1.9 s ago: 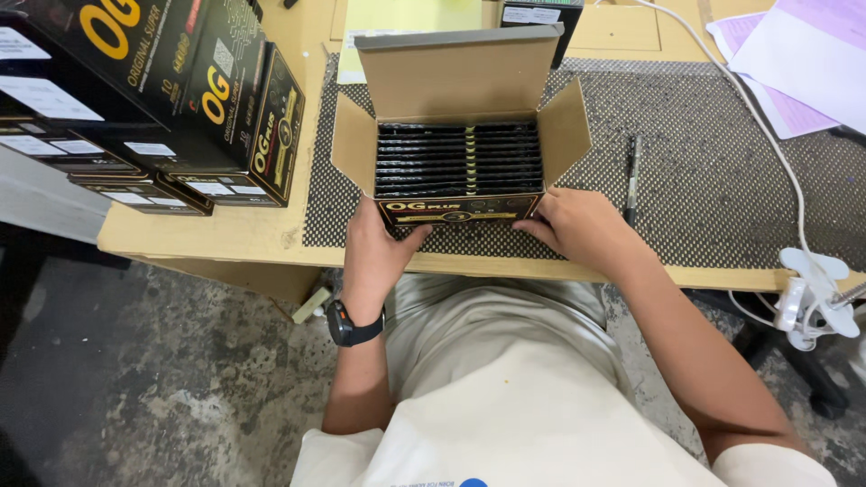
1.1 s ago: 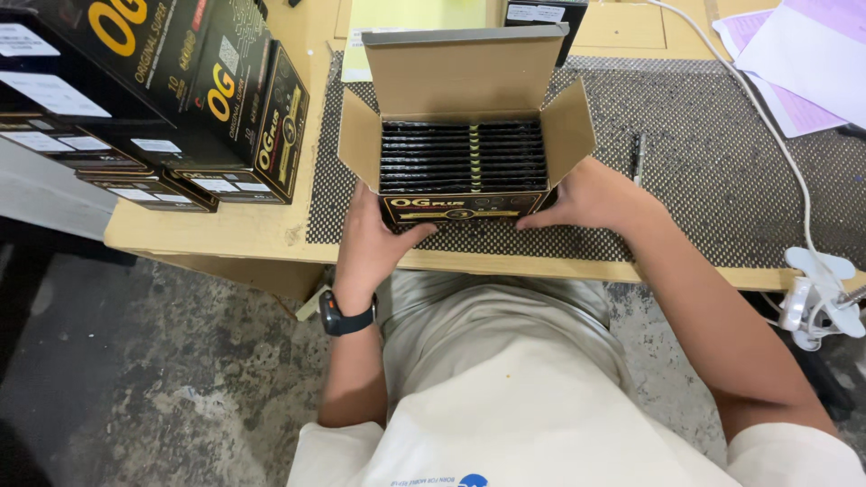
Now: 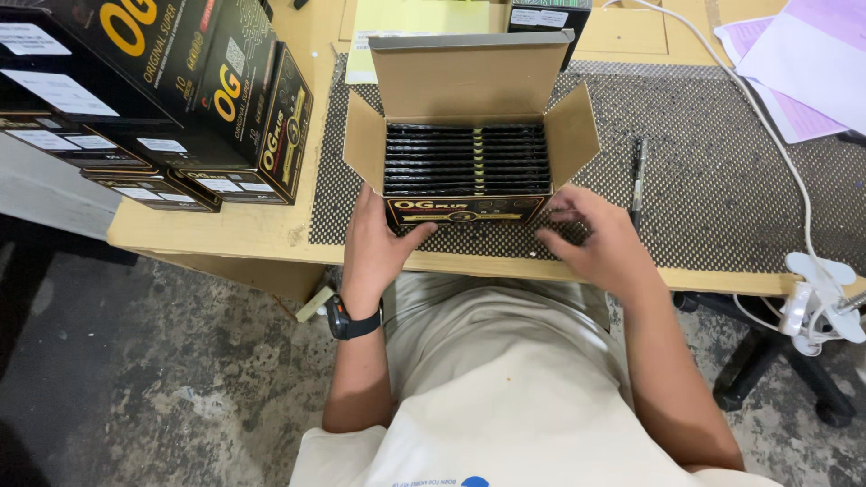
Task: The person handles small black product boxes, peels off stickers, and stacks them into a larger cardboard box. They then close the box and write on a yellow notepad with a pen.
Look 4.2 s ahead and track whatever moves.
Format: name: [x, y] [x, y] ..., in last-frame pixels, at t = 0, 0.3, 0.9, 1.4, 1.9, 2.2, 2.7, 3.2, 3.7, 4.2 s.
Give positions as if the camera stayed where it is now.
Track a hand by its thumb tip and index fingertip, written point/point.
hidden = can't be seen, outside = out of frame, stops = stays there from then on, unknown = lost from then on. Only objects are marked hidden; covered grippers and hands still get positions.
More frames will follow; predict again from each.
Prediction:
left hand: [437, 234]/[391, 168] [442, 241]/[391, 175] [445, 234]/[389, 197] [430, 229]/[376, 154] [456, 228]/[381, 172] [292, 182]/[322, 139] [415, 171]/[380, 117] [432, 199]/[378, 128] [424, 206]/[418, 187] [421, 207]/[421, 196]
right hand: [542, 247]/[548, 211] [512, 236]/[520, 168] [519, 239]/[514, 188] [526, 242]/[529, 185] [517, 243]/[530, 178] [595, 185]/[602, 124] [566, 169]/[576, 125] [522, 183]/[550, 151] [532, 237]/[528, 173] [528, 223]/[525, 195]

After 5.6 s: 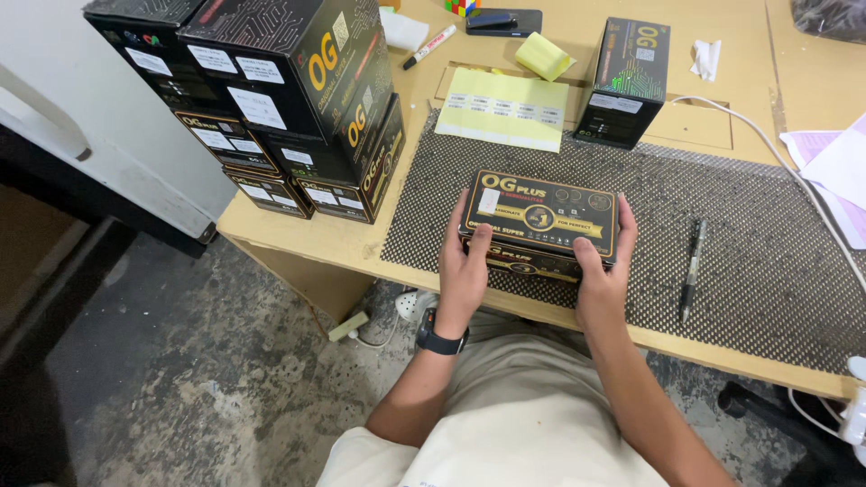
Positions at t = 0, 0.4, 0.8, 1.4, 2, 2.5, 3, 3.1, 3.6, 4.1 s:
black and gold OG Plus box: [539, 225] [564, 230] [689, 263] [741, 291] [696, 314] [698, 307] [686, 272] [671, 257] [715, 254] [807, 296]
left hand: [487, 227]/[465, 194] [498, 212]/[498, 180] [609, 232]/[616, 189] [657, 249]/[683, 206] [618, 258]/[655, 245] [608, 243]/[639, 255] [603, 208]/[649, 215] [592, 202]/[637, 201] [632, 204]/[662, 229] [735, 246]/[746, 216]
right hand: [585, 249]/[629, 208] [576, 296]/[683, 221] [700, 335]/[849, 289] [798, 403]/outside [713, 438]/[778, 345] [723, 436]/[806, 316] [740, 392]/[857, 293] [772, 369]/[859, 304] [733, 324]/outside [831, 369]/outside

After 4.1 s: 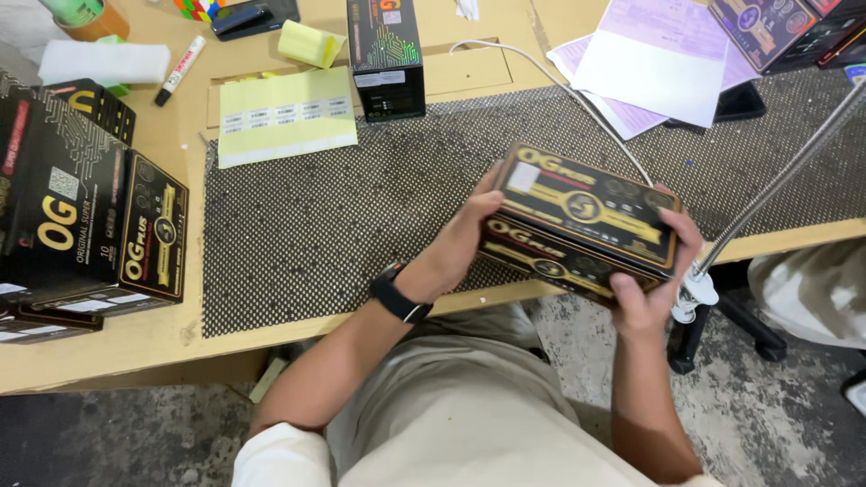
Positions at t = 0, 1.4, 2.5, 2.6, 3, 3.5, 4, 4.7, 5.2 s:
black and gold OG Plus box: [579, 222] [564, 171] [572, 170] [570, 173] [567, 175] [563, 175] [565, 176] [552, 183] [551, 170]
black and clear pen: hidden [426, 155] [299, 145] stops
left hand: [503, 204]/[514, 164] [416, 171]/[436, 169] [551, 162]/[505, 104] [550, 162]/[503, 110] [541, 166]/[505, 115] [542, 168]/[502, 115] [548, 166]/[503, 106] [537, 180]/[512, 134] [543, 176]/[495, 107]
right hand: [612, 283]/[668, 220] [606, 235]/[593, 237] [542, 264]/[666, 182] [526, 265]/[652, 189] [540, 263]/[651, 197] [538, 270]/[607, 206] [531, 269]/[598, 208] [536, 262]/[612, 211] [522, 262]/[606, 211]

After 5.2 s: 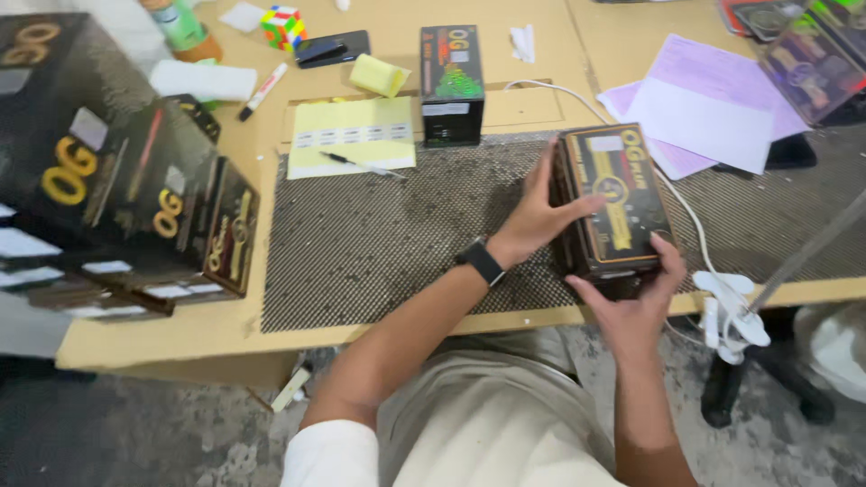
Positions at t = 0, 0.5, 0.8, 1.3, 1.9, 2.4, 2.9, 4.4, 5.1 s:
black and gold OG Plus box: [609, 203] [589, 184] [589, 188] [589, 190] [581, 181] [588, 191] [588, 187] [580, 147] [377, 82]
left hand: [604, 207]/[556, 142] [590, 176]/[531, 140] [598, 181]/[530, 147] [594, 179]/[526, 145] [556, 175]/[532, 154] [550, 182]/[523, 151] [553, 183]/[521, 152] [559, 126]/[523, 119] [376, 160]/[327, 103]
right hand: [572, 289]/[661, 246] [572, 285]/[651, 223] [567, 288]/[646, 226] [570, 288]/[640, 226] [574, 234]/[632, 203] [579, 240]/[637, 208] [575, 245]/[637, 212] [565, 215]/[619, 151] [408, 156]/[431, 80]

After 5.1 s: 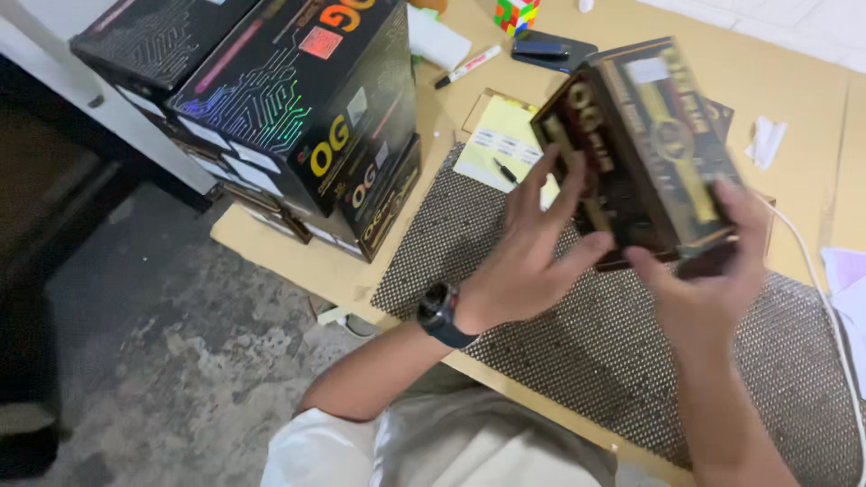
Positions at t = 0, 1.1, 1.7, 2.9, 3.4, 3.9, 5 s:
black and gold OG Plus box: [643, 153] [420, 204] stops
black OG Original Super box: [717, 119] [717, 119] [717, 119] [664, 204] [603, 317] [617, 323] [728, 286]
yellow sheet of barcode stickers: [503, 145] [503, 145] [503, 145] [503, 145] [503, 145] [503, 145] [668, 162]
left hand: [607, 247]/[585, 159] [410, 327]/[368, 273] [506, 342]/[510, 320] [523, 336]/[514, 288] [557, 357]/[541, 291] [545, 344]/[538, 294] [606, 187]/[621, 166]
right hand: [637, 253]/[721, 196] [415, 281]/[480, 197] [526, 268]/[532, 228] [686, 267]/[711, 174] [633, 384]/[611, 267] [623, 409]/[720, 313] [834, 390]/outside

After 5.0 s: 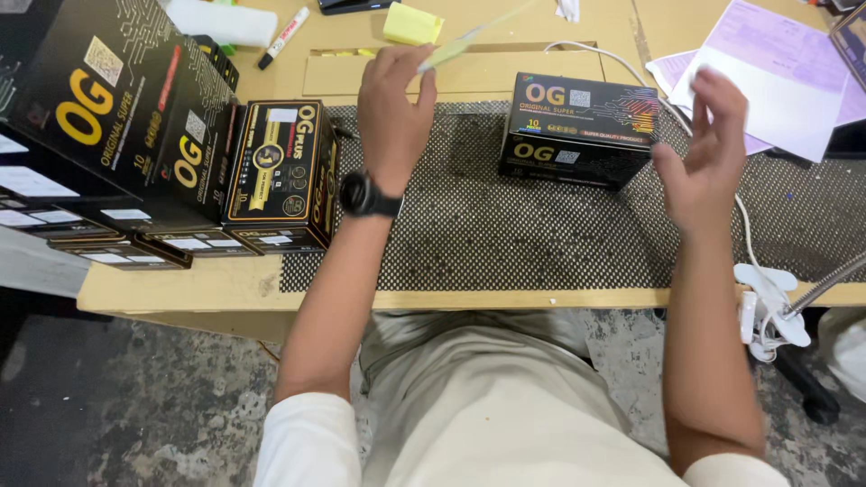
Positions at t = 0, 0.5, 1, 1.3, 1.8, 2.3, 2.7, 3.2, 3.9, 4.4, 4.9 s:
black and clear pen: [375, 132] [375, 132] [375, 132] [372, 145] [493, 261] [512, 200] [440, 202] [453, 172] [468, 258] [496, 227] [475, 240]
yellow sheet of barcode stickers: [474, 37] [473, 226] [474, 234] [465, 247] stops
left hand: [431, 80]/[433, 55] [520, 324]/[515, 295] [434, 291]/[426, 265] [440, 301]/[423, 270] [464, 331]/[462, 314] [410, 293]/[404, 285] [403, 307]/[396, 300] [394, 295]/[393, 278] [424, 309]/[414, 292] [447, 280]/[434, 260] [464, 328]/[440, 299]
right hand: [660, 148]/[691, 92] [522, 240]/[527, 203] [511, 196]/[521, 159] [381, 168]/[386, 150] [461, 313]/[464, 303] [455, 259]/[459, 252] [406, 254]/[406, 243] [444, 190]/[436, 123] [464, 270]/[484, 256] [484, 238]/[477, 229] [463, 220]/[478, 215]

